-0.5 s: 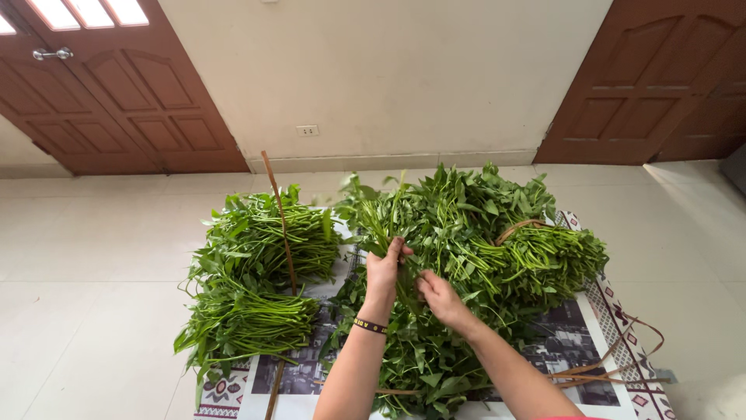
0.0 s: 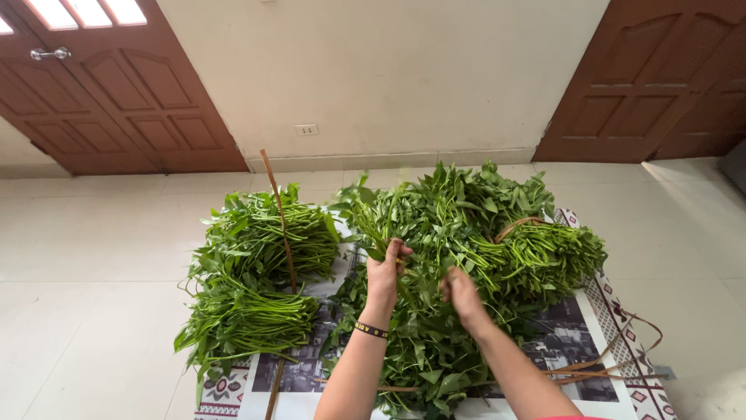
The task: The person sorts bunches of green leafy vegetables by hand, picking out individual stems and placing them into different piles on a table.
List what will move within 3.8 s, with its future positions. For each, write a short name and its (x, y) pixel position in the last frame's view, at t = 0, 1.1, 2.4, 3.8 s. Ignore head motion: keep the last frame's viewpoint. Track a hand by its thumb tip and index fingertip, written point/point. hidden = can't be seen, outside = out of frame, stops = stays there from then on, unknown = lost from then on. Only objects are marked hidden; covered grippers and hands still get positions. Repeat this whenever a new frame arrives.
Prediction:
handful of leafy green stems: (377, 230) (417, 237) (376, 243) (381, 227)
left hand: (392, 239)/(399, 244) (434, 258)/(436, 254) (394, 244)/(396, 244) (398, 238)/(401, 238)
right hand: (452, 268)/(442, 280) (437, 267)/(436, 260) (435, 273)/(435, 270) (425, 275)/(423, 273)

